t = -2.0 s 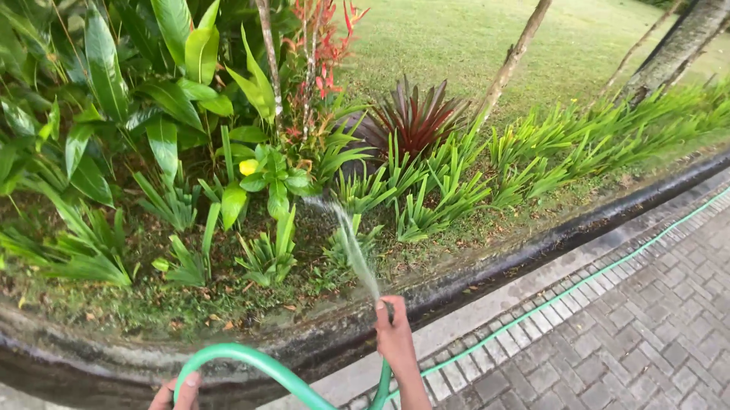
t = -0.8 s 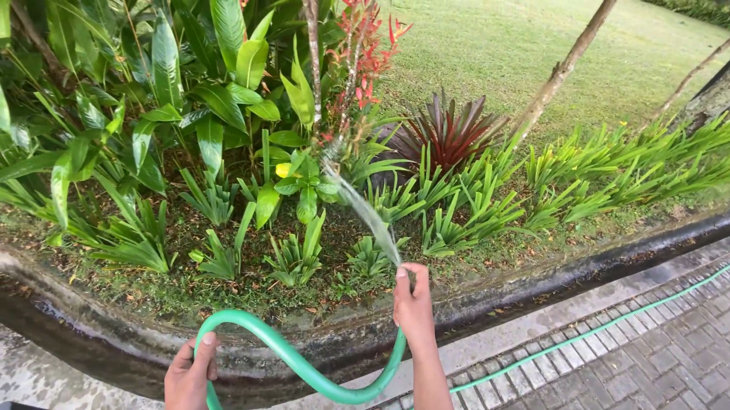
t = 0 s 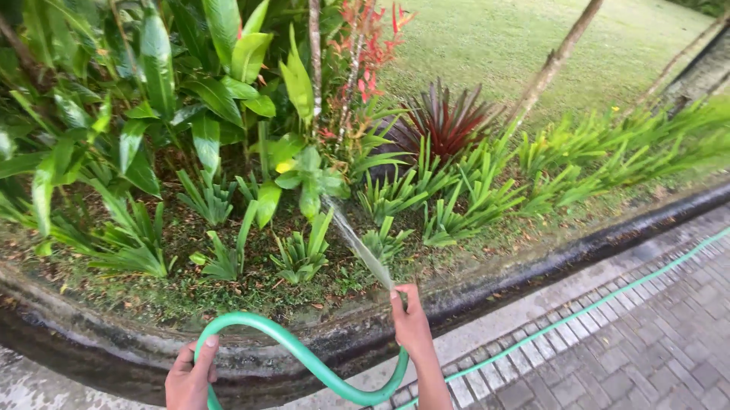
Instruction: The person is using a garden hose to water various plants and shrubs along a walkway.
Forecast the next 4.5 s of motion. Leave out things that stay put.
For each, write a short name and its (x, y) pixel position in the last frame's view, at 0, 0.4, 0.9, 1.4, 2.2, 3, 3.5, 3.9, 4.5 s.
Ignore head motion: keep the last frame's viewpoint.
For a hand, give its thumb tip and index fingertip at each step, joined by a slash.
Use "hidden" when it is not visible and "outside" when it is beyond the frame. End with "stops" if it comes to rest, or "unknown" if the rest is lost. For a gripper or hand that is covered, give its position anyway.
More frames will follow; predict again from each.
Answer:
green garden hose: (302, 353) (353, 351) (352, 347) (336, 353) (348, 369) (358, 372) (356, 369) (328, 374) (290, 387)
left hand: (213, 340)/(217, 344) (268, 328)/(267, 332) (263, 328)/(263, 333) (252, 332)/(253, 334) (265, 340)/(264, 345) (269, 345)/(267, 348) (267, 346)/(266, 349) (237, 351)/(236, 351) (183, 378)/(185, 380)
right hand: (394, 295)/(397, 291) (469, 319)/(472, 318) (479, 305)/(484, 304) (439, 312)/(441, 311) (443, 351)/(444, 350) (472, 351)/(473, 351) (473, 352)/(473, 350) (399, 353)/(402, 353) (357, 342)/(360, 343)

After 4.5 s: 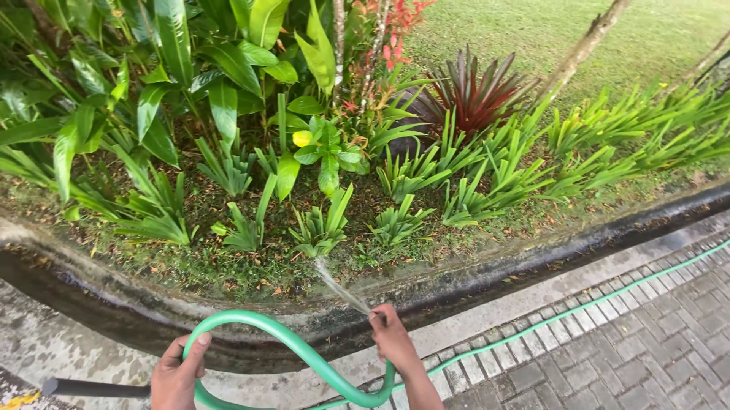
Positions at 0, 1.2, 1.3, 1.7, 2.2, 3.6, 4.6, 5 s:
green garden hose: (306, 352) (371, 333) (388, 329) (432, 337) (451, 323) (454, 332) (476, 323) (473, 315)
left hand: (206, 337)/(207, 339) (284, 303)/(283, 303) (296, 302)/(294, 304) (335, 311)/(332, 314) (351, 296)/(350, 303) (369, 314)/(364, 311) (400, 316)/(394, 317) (396, 299)/(392, 300)
right hand: (373, 315)/(375, 316) (502, 309)/(504, 305) (517, 307)/(519, 305) (568, 289)/(567, 288) (595, 271)/(594, 271) (558, 288)/(557, 287) (572, 297)/(572, 297) (565, 293)/(564, 292)

